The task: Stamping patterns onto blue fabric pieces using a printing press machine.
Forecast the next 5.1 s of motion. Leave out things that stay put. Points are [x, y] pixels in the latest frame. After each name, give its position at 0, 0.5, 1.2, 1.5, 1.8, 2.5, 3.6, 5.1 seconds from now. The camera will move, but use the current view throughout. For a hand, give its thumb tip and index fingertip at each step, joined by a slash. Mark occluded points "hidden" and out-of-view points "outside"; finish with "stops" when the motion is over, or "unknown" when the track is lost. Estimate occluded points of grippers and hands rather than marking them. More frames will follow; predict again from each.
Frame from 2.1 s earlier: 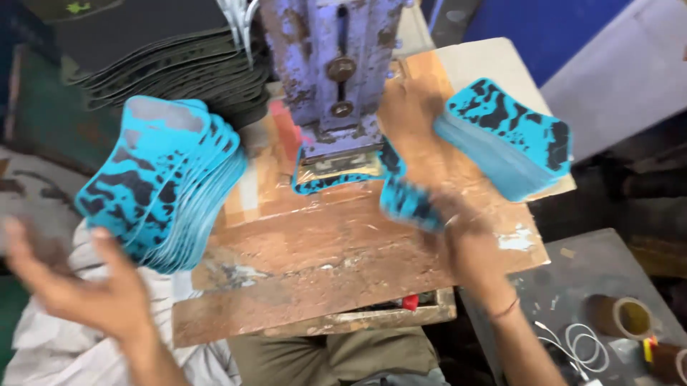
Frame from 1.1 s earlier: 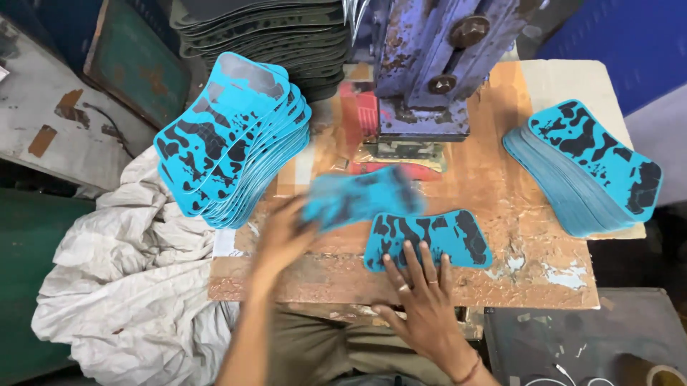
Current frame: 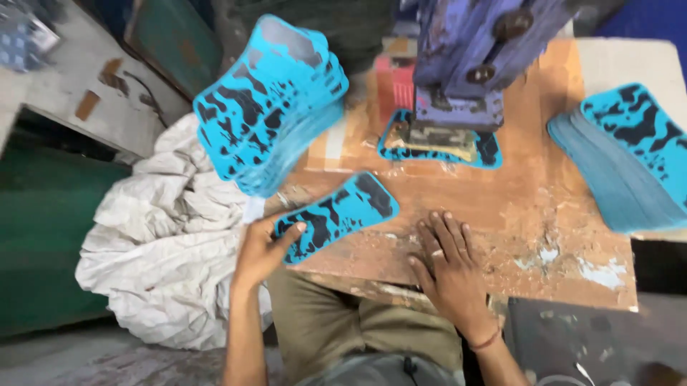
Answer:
blue and black patterned fabric piece: [335, 217] [253, 84] [259, 102] [259, 102] [259, 102] [259, 102] [259, 102] hidden
blue and black patterned fabric piece: [438, 151] [438, 151] [438, 151] [438, 151] [437, 155] [330, 210] [243, 86] [258, 87]
blue and black patterned fabric piece: [642, 137] [547, 176] [445, 218] [445, 215] [450, 216] [442, 152] [438, 161] [333, 219]
blue and black patterned fabric piece: hidden [655, 143] [655, 143] [655, 143] [655, 143] [655, 143] [645, 146] [445, 148]
left hand: [304, 227]/[304, 222] [253, 99]/[173, 36] [337, 161]/[317, 117] [387, 153]/[374, 122] [390, 172]/[391, 152] [302, 230]/[303, 234] [229, 120]/[219, 107] [298, 226]/[300, 227]
right hand: [413, 262]/[424, 225] [485, 230]/[511, 194] [423, 242]/[440, 212] [425, 235]/[437, 209] [392, 276]/[409, 231] [379, 189]/[396, 151] [609, 165]/[658, 132] [385, 190]/[401, 147]

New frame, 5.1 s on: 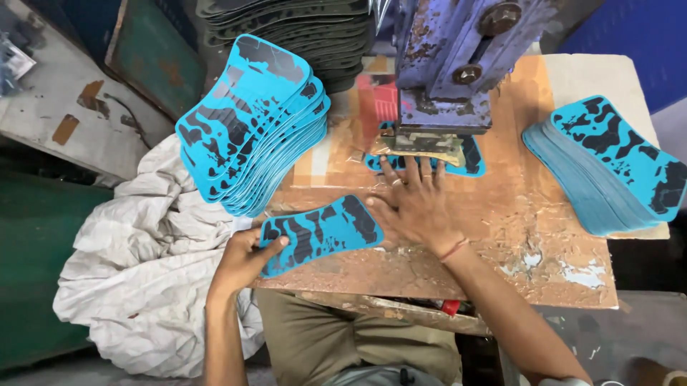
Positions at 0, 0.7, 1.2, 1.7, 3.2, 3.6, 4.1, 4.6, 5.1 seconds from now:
blue and black patterned fabric piece: [320, 233] [319, 232] [234, 93] [252, 113] [252, 113] [252, 113] [252, 113] hidden hidden
blue and black patterned fabric piece: [425, 160] [416, 165] [416, 165] [416, 165] [322, 229] [321, 230] [255, 164] [248, 116] [248, 116]
blue and black patterned fabric piece: [620, 150] [620, 150] [620, 150] [484, 193] [424, 163] stops
blue and black patterned fabric piece: hidden hidden hidden [605, 146] [605, 146] [605, 146] [605, 146] [452, 230] [438, 222]
left hand: [285, 242]/[287, 242] [284, 244]/[287, 241] [205, 119]/[159, 72] [266, 159]/[219, 88] [289, 242]/[290, 244] [287, 243]/[291, 242] [218, 201]/[209, 203] [287, 196]/[290, 190] [375, 163]/[365, 140]
right hand: [370, 202]/[384, 159] [401, 274]/[407, 237] [412, 273]/[422, 232] [514, 228]/[509, 215] [364, 202]/[380, 163] [402, 274]/[410, 235] [549, 193]/[600, 163] [421, 258]/[438, 219] [413, 243]/[423, 210]

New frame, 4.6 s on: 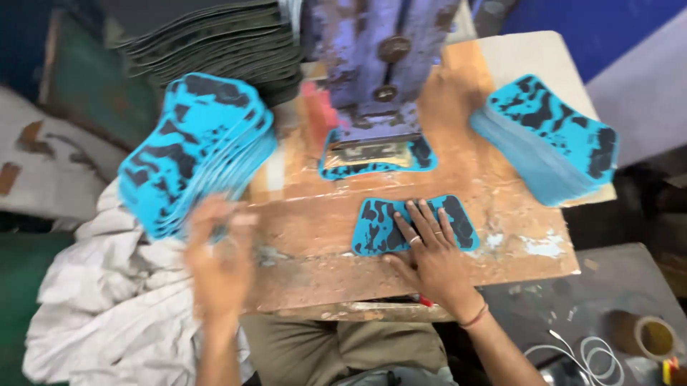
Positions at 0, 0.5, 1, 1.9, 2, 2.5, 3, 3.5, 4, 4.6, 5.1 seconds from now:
blue and black patterned fabric piece: [378, 165] [378, 165] [278, 238] [288, 240] [288, 239] [170, 135] [190, 138] stops
blue and black patterned fabric piece: [414, 225] [400, 219] [396, 206] [376, 164] [376, 164] [376, 164] [376, 164] [382, 156] [280, 248] [286, 244] [265, 238]
blue and black patterned fabric piece: [553, 124] [553, 124] [553, 124] [553, 124] [553, 124] [525, 114] [392, 227] [392, 223] [379, 164] stops
left hand: [241, 220]/[243, 213] [332, 168]/[320, 146] [242, 279]/[241, 262] [255, 264]/[258, 260] [254, 264]/[257, 263] [139, 174]/[126, 153] [284, 212]/[258, 178] [335, 167]/[329, 149] [248, 272]/[251, 259] [252, 264]/[254, 260] [223, 260]/[218, 255]
right hand: [389, 258]/[399, 216] [378, 244]/[383, 209] [355, 279]/[361, 225] [373, 275]/[373, 236] [373, 273]/[374, 236] [512, 149]/[563, 115] [376, 253]/[384, 220] [369, 256]/[376, 220] [341, 223]/[345, 174] [359, 266]/[360, 222] [415, 248]/[416, 213]

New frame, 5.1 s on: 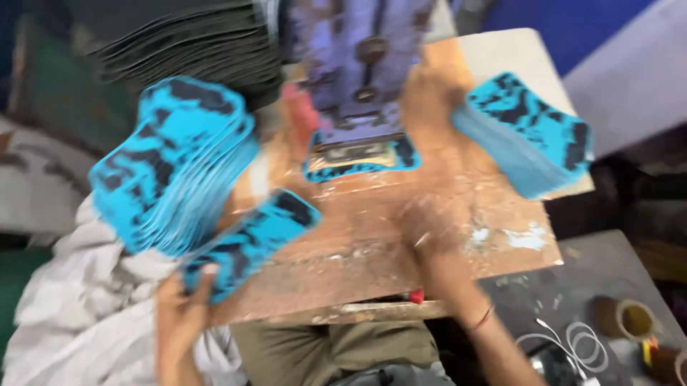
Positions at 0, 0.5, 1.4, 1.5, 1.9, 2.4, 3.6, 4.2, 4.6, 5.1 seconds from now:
blue and black patterned fabric piece: [252, 244] [93, 115] [164, 136] [164, 136] [164, 136] [164, 136] hidden hidden hidden hidden
blue and black patterned fabric piece: [361, 166] [361, 166] [367, 158] [360, 167] [268, 253] [103, 111] [189, 129] [163, 155] stops
blue and black patterned fabric piece: [530, 120] [421, 204] [383, 222] [384, 221] [365, 159] [360, 162] stops
left hand: [210, 269]/[205, 265] [68, 166]/[41, 149] [327, 171]/[322, 154] [329, 189]/[325, 175] [240, 282]/[242, 279] [76, 137]/[58, 115] [214, 172]/[145, 92] unknown
right hand: [403, 247]/[402, 212] [423, 226]/[422, 196] [356, 260]/[362, 223] [347, 286]/[355, 237] [327, 215]/[332, 166] [328, 221]/[326, 179] [367, 243]/[363, 217] [367, 226]/[367, 205] unknown

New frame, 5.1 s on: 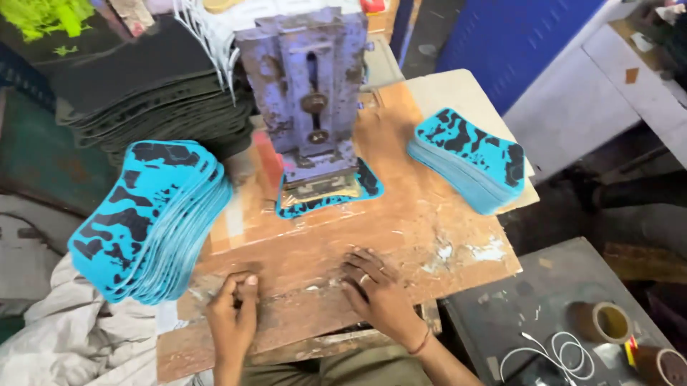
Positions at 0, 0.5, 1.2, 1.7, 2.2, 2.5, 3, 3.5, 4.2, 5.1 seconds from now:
blue and black patterned fabric piece: [330, 199] [330, 199] [330, 199] [334, 191] [244, 291] [252, 287] [250, 288] [120, 196] [137, 200] [137, 200]
blue and black patterned fabric piece: [470, 145] [467, 146] [357, 248] [355, 249] [337, 193] [334, 196] [333, 199] [333, 199] [333, 199] [251, 288]
blue and black patterned fabric piece: hidden hidden [469, 149] [469, 149] [469, 149] [469, 149] [469, 149] [472, 148] [359, 249] [330, 192]
left hand: [254, 279]/[255, 279] [257, 279]/[256, 279] [257, 263]/[239, 241] [295, 207]/[290, 191] [222, 321]/[225, 316] [227, 314]/[230, 320] [223, 316]/[222, 328] [106, 239]/[87, 226] [283, 220]/[257, 199] [223, 313]/[228, 308]
right hand: [345, 286]/[347, 270] [448, 173]/[480, 139] [340, 274]/[347, 250] [327, 297]/[327, 257] [298, 249]/[298, 203] [292, 248]/[293, 208] [343, 309]/[337, 271] [452, 170]/[476, 137] [347, 273]/[350, 241] [297, 250]/[298, 205]

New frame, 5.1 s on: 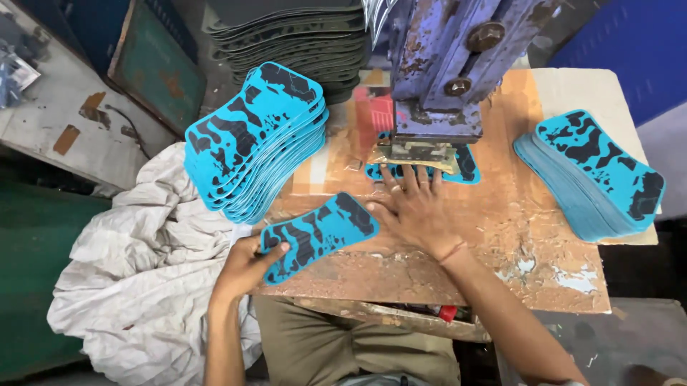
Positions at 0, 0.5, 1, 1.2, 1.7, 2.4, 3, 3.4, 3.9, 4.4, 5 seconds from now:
blue and black patterned fabric piece: [318, 236] [321, 235] [317, 237] [260, 163] [254, 118] [254, 118] [254, 118] [254, 118] [254, 118] hidden hidden
blue and black patterned fabric piece: [423, 167] [420, 175] [420, 175] [420, 175] [420, 175] [425, 167] [316, 244] [317, 242] [312, 237] [250, 118] [250, 118]
blue and black patterned fabric piece: [600, 162] [600, 162] [600, 162] [600, 162] [448, 239] [438, 230] [419, 168] stops
blue and black patterned fabric piece: hidden hidden hidden hidden [598, 161] [598, 161] [598, 161] [598, 161] [598, 161] [561, 195] [436, 229]
left hand: [286, 250]/[290, 247] [288, 250]/[289, 253] [282, 248]/[284, 240] [229, 191]/[215, 180] [279, 189]/[270, 183] [381, 183]/[377, 161] [286, 251]/[288, 252] [284, 252]/[285, 254] [277, 249]/[277, 253] [201, 151]/[159, 119] [365, 177]/[345, 150]
right hand: [371, 214]/[385, 170] [382, 255]/[388, 213] [411, 280]/[419, 247] [537, 206]/[582, 176] [420, 263]/[436, 230] [391, 271]/[404, 231] [366, 212]/[380, 169] [385, 252]/[393, 212] [407, 279]/[414, 243] [547, 213]/[549, 197] [413, 256]/[421, 237]

